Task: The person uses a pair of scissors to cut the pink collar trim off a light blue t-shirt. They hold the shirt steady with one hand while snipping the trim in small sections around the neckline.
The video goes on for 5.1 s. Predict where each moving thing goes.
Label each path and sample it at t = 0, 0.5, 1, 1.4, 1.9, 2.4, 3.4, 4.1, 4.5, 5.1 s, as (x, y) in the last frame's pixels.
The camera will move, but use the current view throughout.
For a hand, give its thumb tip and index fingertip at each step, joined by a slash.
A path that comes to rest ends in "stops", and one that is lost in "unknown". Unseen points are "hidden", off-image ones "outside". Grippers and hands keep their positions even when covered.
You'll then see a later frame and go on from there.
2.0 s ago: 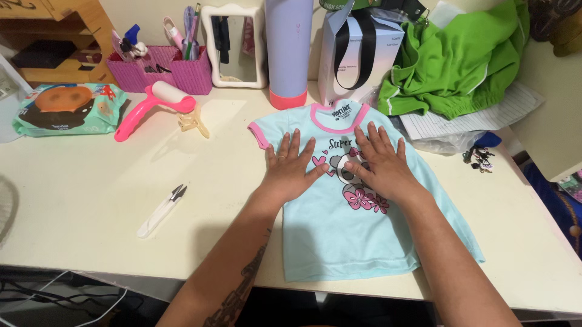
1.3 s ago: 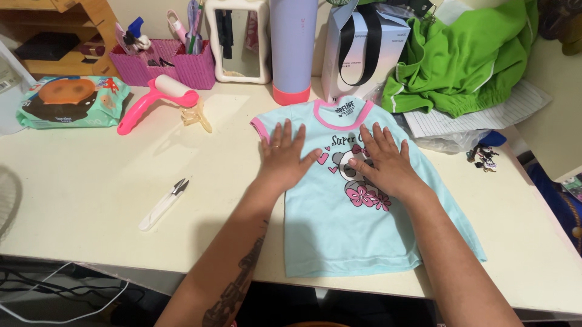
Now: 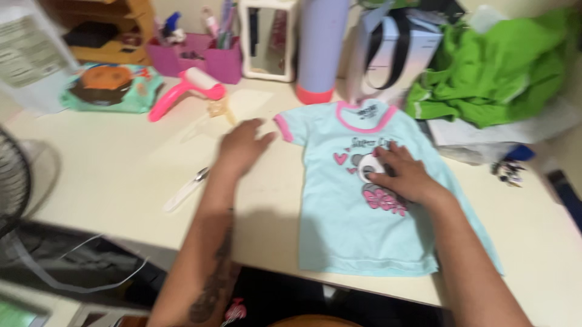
light blue t-shirt with pink trim: (380, 191) (380, 191) (376, 189) (382, 191) (380, 197) (377, 203) stops
white thread snips: (186, 190) (235, 162) (375, 133) (360, 151) (334, 181) (383, 130) (355, 144) (357, 146) (363, 143) (362, 145)
left hand: (274, 135)/(261, 122) (245, 168)/(233, 158) (302, 141)/(285, 154) (324, 147)/(327, 152) (321, 135)/(330, 141) (324, 132)/(350, 137) (322, 129)/(333, 130) (322, 131)/(334, 133) (326, 141)/(335, 132) (323, 135)/(342, 137)
right hand: (371, 180)/(377, 150) (374, 168)/(380, 141) (372, 141)/(366, 145) (346, 162)/(351, 156) (334, 205)/(335, 196) (366, 147)/(373, 139) (350, 155)/(361, 143) (351, 155)/(363, 144) (356, 155)/(368, 141) (357, 154)/(369, 140)

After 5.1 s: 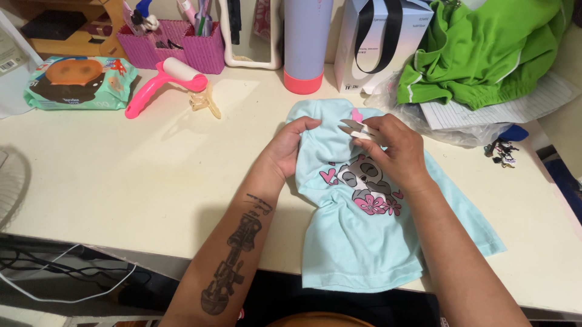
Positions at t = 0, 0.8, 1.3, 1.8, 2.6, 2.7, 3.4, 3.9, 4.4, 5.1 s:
white thread snips: (361, 132) (362, 130) (362, 129) (360, 131) (351, 136) (350, 137) (360, 138) (364, 124) (361, 134) (362, 125)
left hand: (318, 122)/(338, 123) (319, 122)/(326, 113) (330, 120)/(338, 115) (332, 123)/(342, 121) (315, 113)/(324, 113) (316, 113)/(323, 113) (312, 109)/(330, 114) (313, 123)/(324, 115) (312, 113)/(323, 111) (324, 120)/(335, 118)
right hand: (355, 142)/(367, 126) (356, 139)/(368, 126) (354, 138)/(366, 124) (353, 140)/(366, 128) (350, 149)/(358, 131) (349, 149)/(357, 133) (360, 145)/(356, 140) (368, 132)/(362, 128) (354, 145)/(357, 132) (357, 135)/(369, 122)

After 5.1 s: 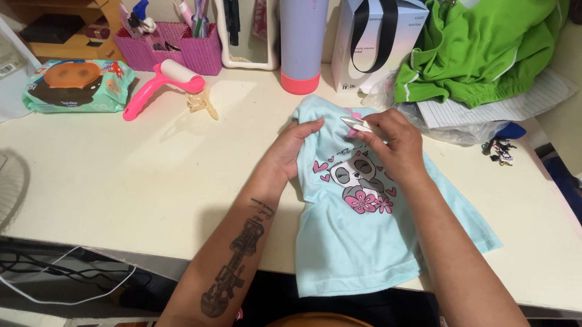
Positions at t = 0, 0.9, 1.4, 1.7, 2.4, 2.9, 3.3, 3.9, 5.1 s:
white thread snips: (360, 125) (401, 120) (367, 148) (378, 134) (364, 142) (361, 139) (357, 138) (361, 137) (352, 141)
left hand: (322, 120)/(334, 118) (345, 167)/(351, 143) (350, 146)/(360, 142) (344, 154)/(346, 150) (338, 155)/(340, 147) (331, 143)/(343, 139) (330, 143)/(341, 138) (332, 143)/(342, 140) (335, 150)/(340, 143)
right hand: (356, 135)/(367, 122) (410, 114)/(391, 114) (376, 152)/(362, 147) (385, 143)/(376, 135) (363, 157)/(364, 142) (361, 154)/(363, 137) (357, 151)/(359, 136) (358, 148)/(362, 135) (352, 155)/(355, 136)

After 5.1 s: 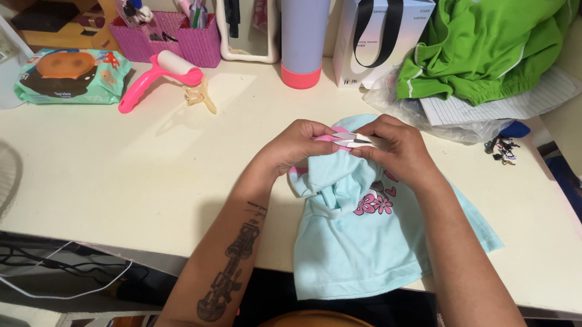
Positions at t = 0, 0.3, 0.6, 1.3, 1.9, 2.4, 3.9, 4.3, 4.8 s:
left hand: (336, 149)/(341, 141) (334, 148)/(340, 142) (332, 148)/(341, 141) (332, 148)/(341, 140) (336, 147)/(340, 141) (336, 150)/(338, 140) (339, 148)/(340, 140) (337, 149)/(341, 139) (325, 157)/(310, 162)
right hand: (354, 154)/(357, 134) (353, 155)/(356, 137) (354, 156)/(356, 139) (352, 155)/(357, 140) (353, 153)/(357, 138) (352, 156)/(356, 136) (350, 153)/(359, 135) (354, 152)/(362, 137) (360, 145)/(365, 146)

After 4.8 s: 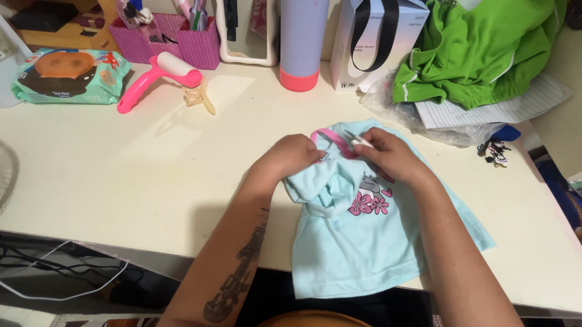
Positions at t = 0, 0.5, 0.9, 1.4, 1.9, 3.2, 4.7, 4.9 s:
white thread snips: (361, 143) (365, 134) (369, 123) (366, 134) stops
left hand: (322, 158)/(308, 163) (337, 146)/(332, 147) (348, 137)/(347, 130) (341, 132)/(342, 128) (343, 133)/(346, 129) (349, 138)/(351, 122) (349, 140)/(354, 132) (350, 140)/(354, 131)
right hand: (357, 147)/(362, 148) (350, 146)/(355, 142) (372, 123)/(366, 132) (361, 144)/(368, 128) (360, 140)/(369, 127) (362, 141)/(371, 127) (367, 145)/(372, 126) (366, 145)/(371, 126)

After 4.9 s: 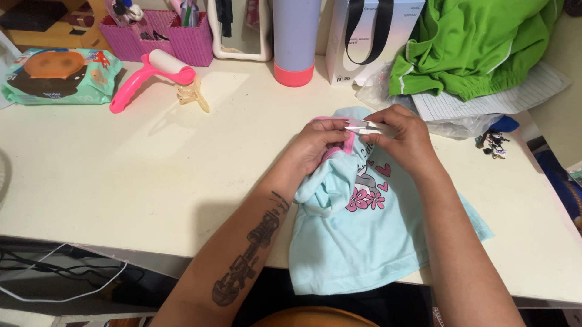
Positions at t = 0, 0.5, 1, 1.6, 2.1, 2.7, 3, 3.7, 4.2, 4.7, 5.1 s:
white thread snips: (366, 127) (368, 127) (372, 126) (367, 129) (368, 127) (386, 113) (365, 129) (371, 124) (387, 116) (409, 114) (388, 114)
left hand: (347, 134)/(352, 126) (348, 133)/(351, 126) (346, 131)/(348, 123) (346, 132)/(348, 120) (348, 133)/(350, 122) (361, 155)/(368, 128) (357, 137)/(354, 130) (345, 124)/(353, 103) (352, 150)/(358, 110) (340, 125)/(340, 128) (337, 117)/(337, 122)
right hand: (364, 140)/(369, 120) (364, 139)/(370, 122) (367, 138)/(373, 122) (364, 141)/(370, 125) (364, 138)/(370, 126) (379, 122)/(382, 110) (362, 144)/(367, 125) (355, 136)/(370, 123) (363, 126)/(368, 129) (393, 129)/(387, 120) (375, 120)/(381, 116)

